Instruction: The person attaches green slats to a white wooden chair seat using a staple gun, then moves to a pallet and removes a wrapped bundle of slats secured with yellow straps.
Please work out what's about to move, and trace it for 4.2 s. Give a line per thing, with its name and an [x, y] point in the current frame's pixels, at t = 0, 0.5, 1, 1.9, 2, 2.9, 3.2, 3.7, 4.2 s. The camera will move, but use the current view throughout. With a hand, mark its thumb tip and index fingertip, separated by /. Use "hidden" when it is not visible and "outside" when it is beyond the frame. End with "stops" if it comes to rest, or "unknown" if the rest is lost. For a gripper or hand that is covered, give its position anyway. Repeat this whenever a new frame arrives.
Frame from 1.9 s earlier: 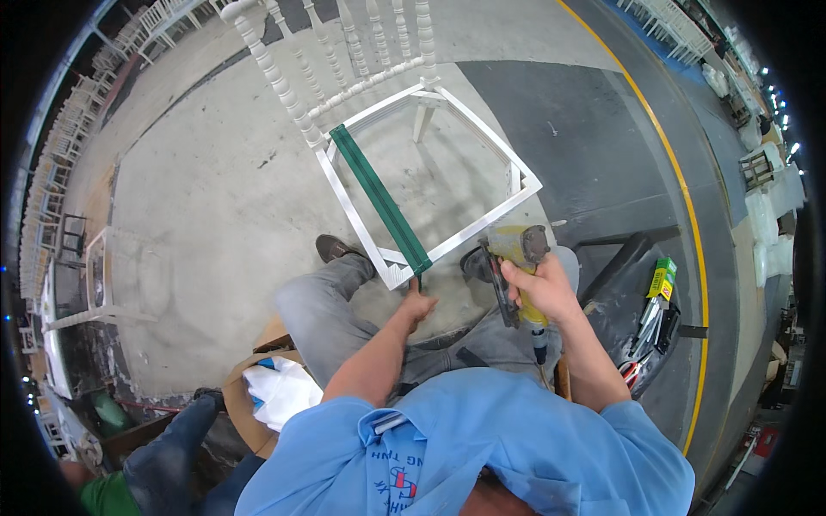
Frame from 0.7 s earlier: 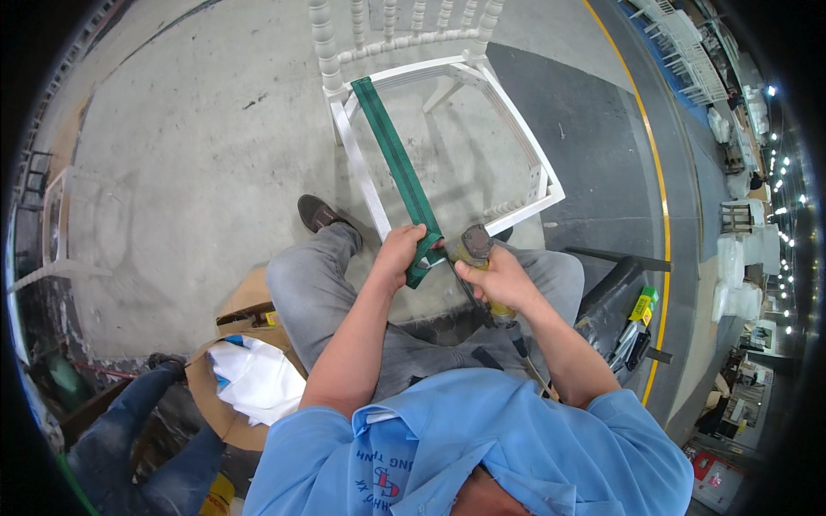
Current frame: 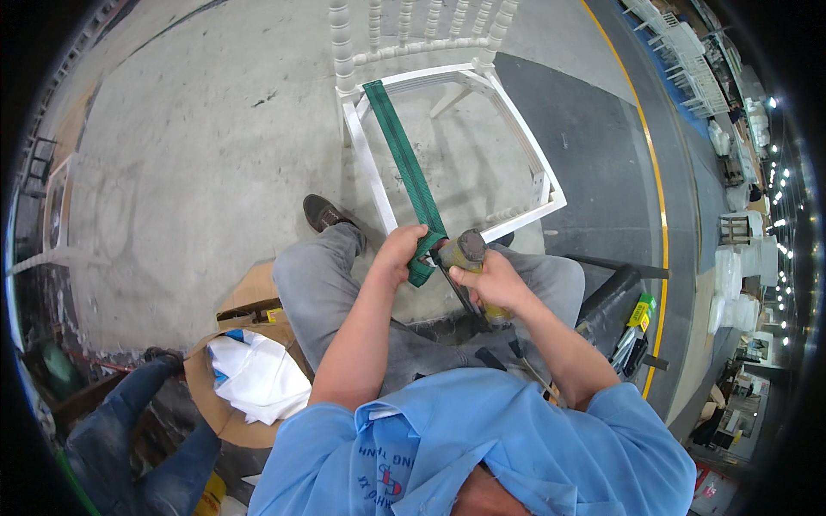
white wooden chair frame: [439, 116] [460, 113] [471, 116] [456, 126] [449, 125] [439, 120] stops
yellow staple gun: [470, 268] [643, 309] [586, 338] [606, 339] stops
red and white scissors: [603, 385] [603, 385] [603, 385] [621, 357] [572, 305] [436, 246] [595, 263] [597, 380] [594, 382]
green webbing strap: [405, 168] [391, 175] [380, 176] [379, 181] [375, 179] [380, 163] [358, 170] stops
green webbing strap: hidden hidden hidden hidden hidden hidden [448, 276] [457, 260] [470, 292]
left hand: [427, 226]/[441, 235] [433, 263]/[433, 255] [431, 252]/[437, 268] [400, 263]/[406, 269] [385, 261]/[394, 264] [389, 264]/[395, 251] [457, 265]/[457, 253] [449, 274]/[444, 260] [470, 298]/[459, 287]
right hand: [451, 270]/[457, 267] [646, 294]/[639, 297] [599, 331]/[594, 345] [615, 351]/[626, 343] [561, 309]/[575, 283] [453, 261]/[451, 246] [592, 266]/[604, 260] [604, 380]/[610, 381] [599, 281]/[597, 276]

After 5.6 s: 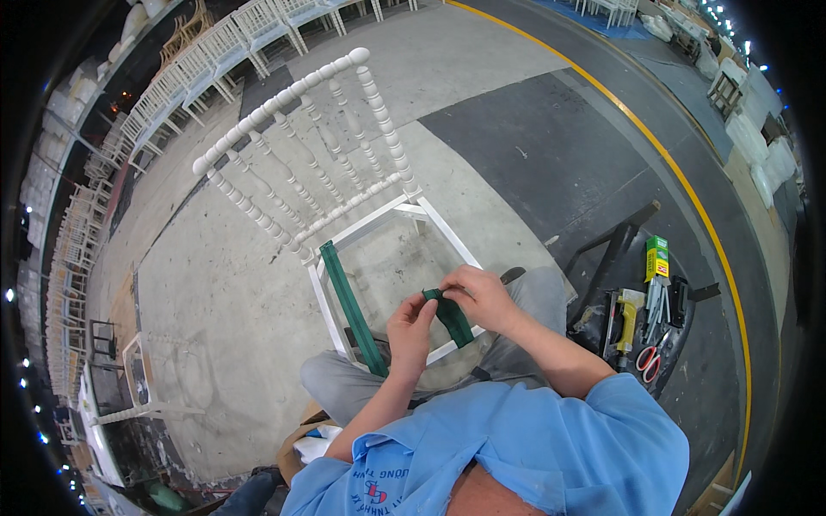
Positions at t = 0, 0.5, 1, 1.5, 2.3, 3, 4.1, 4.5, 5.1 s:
yellow staple gun: [625, 320] [625, 320] [625, 320] [625, 320] [625, 320] [624, 298] [402, 206] [397, 205] [394, 209]
green webbing strap: [452, 316] [447, 290] [436, 276] [445, 276] [422, 281] [441, 274] [442, 271] [440, 270] [450, 274]
left hand: [433, 303]/[429, 296] [418, 250]/[415, 250] [392, 212]/[390, 215] [395, 207]/[392, 210] [382, 229]/[377, 215] [400, 228]/[390, 208] [407, 228]/[396, 208] [405, 224]/[397, 221] [410, 226]/[410, 227]
right hand: [449, 293]/[446, 286] [449, 303]/[445, 280] [431, 257]/[430, 237] [409, 220]/[402, 205] [494, 251]/[495, 240] [614, 298]/[621, 283] [397, 207]/[405, 210] [395, 206]/[402, 212] [391, 211]/[400, 216]

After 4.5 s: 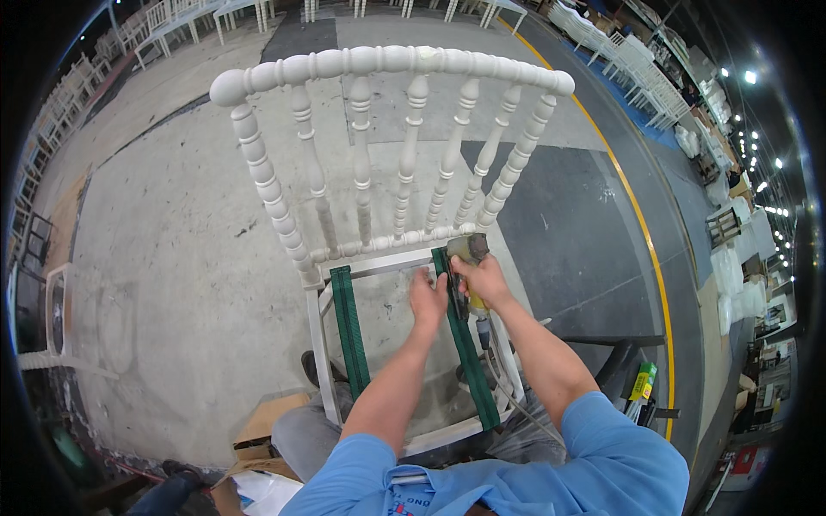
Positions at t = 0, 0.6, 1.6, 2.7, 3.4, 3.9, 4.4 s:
yellow staple gun: [470, 267] [464, 269] [500, 288] [601, 423] [603, 431] stops
green webbing strap: [465, 342] [468, 346] [465, 343] [448, 352] [444, 340] [453, 326] [453, 324]
left hand: [444, 275]/[434, 266] [443, 276]/[440, 275] [457, 287]/[462, 288] [458, 406]/[467, 410] [481, 411]/[479, 414] [481, 394]/[453, 389] [480, 393]/[453, 389]
right hand: [454, 258]/[456, 267] [444, 261]/[451, 269] [486, 269]/[487, 274] [606, 411]/[612, 414] [462, 397]/[459, 401] [464, 392]/[464, 390] [477, 376]/[459, 382]

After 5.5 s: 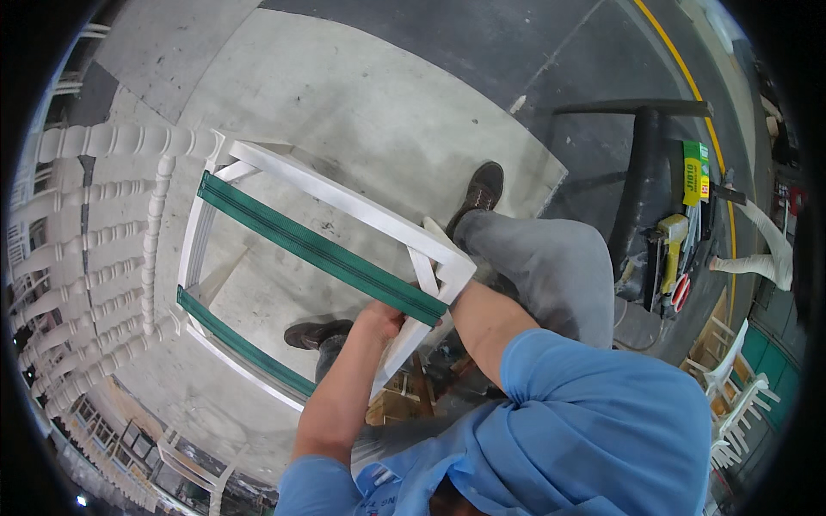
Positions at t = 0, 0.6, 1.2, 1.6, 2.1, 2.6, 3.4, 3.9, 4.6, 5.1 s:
yellow staple gun: [669, 252] [669, 252] [669, 252] [669, 252] [669, 253] [689, 274] [458, 373] [436, 403] [555, 504] [543, 498]
green webbing strap: [323, 252] [321, 248] [326, 245] [327, 243] [331, 227] [337, 217] [339, 209] [336, 208] [343, 219] [347, 238]
left hand: [428, 287]/[441, 290] [425, 268]/[436, 269] [431, 251]/[440, 251] [417, 235]/[427, 235] [414, 228]/[426, 226] [419, 215]/[434, 213] [423, 204]/[439, 204] [425, 193]/[441, 195] [396, 280]/[394, 275] [466, 304]/[458, 291]
right hand: [407, 214]/[389, 232] [406, 224]/[389, 238] [433, 216]/[411, 228] [430, 258]/[417, 277] [660, 249]/[668, 241] [671, 262]/[678, 234] [457, 330]/[465, 300] [450, 341]/[455, 311] [547, 340]/[547, 321] [511, 349]/[513, 330]

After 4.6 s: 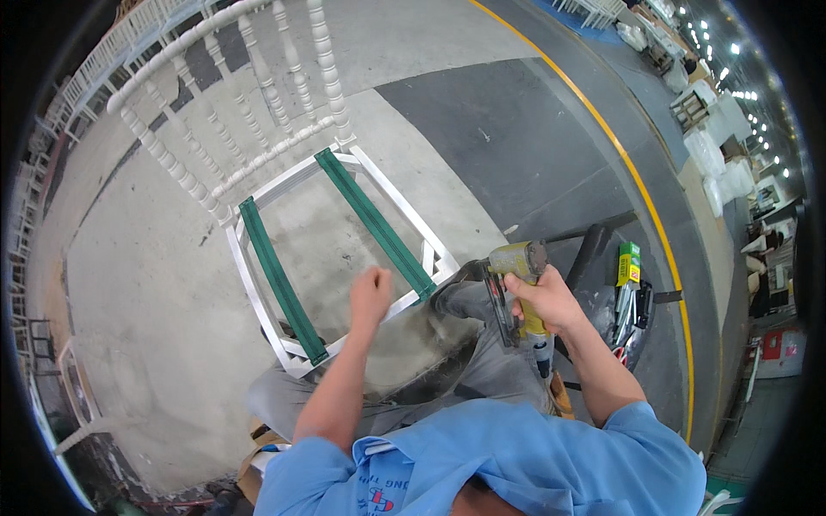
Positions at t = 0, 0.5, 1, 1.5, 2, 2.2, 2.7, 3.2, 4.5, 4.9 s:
yellow staple gun: [520, 284] [498, 297] [454, 285] [442, 287] [469, 285] [586, 264] [599, 318] stops
red and white scissors: [621, 353] [621, 353] [621, 353] [621, 353] [621, 353] [621, 353] [621, 353] [617, 353] [509, 245] [627, 354]
green webbing strap: hidden hidden hidden hidden hidden hidden hidden hidden [352, 302] [378, 315]
left hand: [391, 281]/[388, 282] [435, 317]/[430, 311] [395, 271]/[406, 273] [394, 268]/[407, 270] [394, 270]/[405, 274] [410, 294]/[405, 288] [409, 302]/[404, 294] [411, 307]/[417, 306] [354, 287]/[360, 286] [382, 306]/[382, 312]
right hand: [499, 276]/[499, 278] [475, 291]/[476, 292] [433, 289]/[438, 282] [426, 293]/[432, 281] [455, 285]/[459, 279] [572, 258]/[569, 256] [594, 298]/[586, 308] [602, 355]/[617, 343] [487, 264]/[491, 240] [614, 345]/[627, 348]

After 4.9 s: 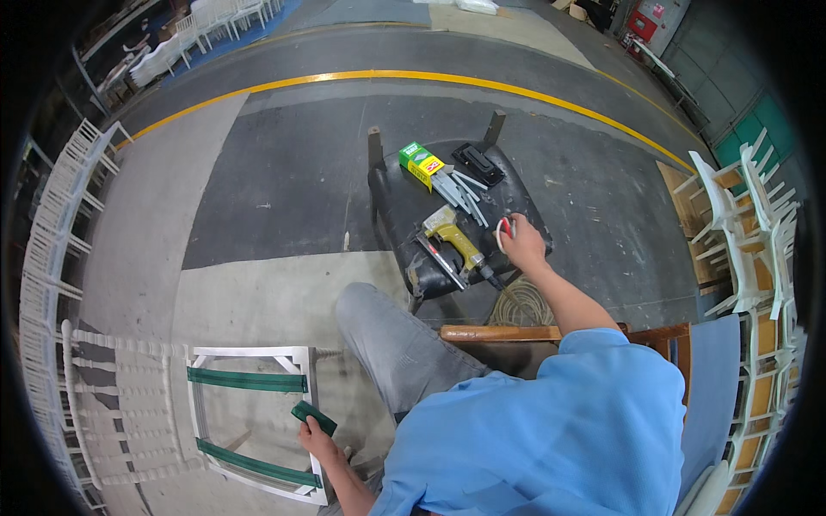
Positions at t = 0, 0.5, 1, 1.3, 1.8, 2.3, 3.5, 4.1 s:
red and white scissors: [506, 230] [500, 245] stops
green webbing strap: [314, 418] [334, 415] [267, 460] [277, 463] [294, 440] [270, 430] [269, 445] [256, 453]
left hand: [308, 412]/[315, 413] [324, 418]/[330, 414] [222, 475]/[224, 464] [218, 483]/[219, 475] [267, 459]/[263, 458] [245, 477]/[240, 476] [255, 449]/[253, 442] [258, 452]/[256, 450]
right hand: [494, 230]/[512, 214] [388, 264]/[387, 255] [323, 460]/[327, 456] [345, 451]/[358, 449] [347, 425]/[308, 412] [310, 383]/[299, 376] [248, 441]/[242, 438] [253, 445]/[246, 444]

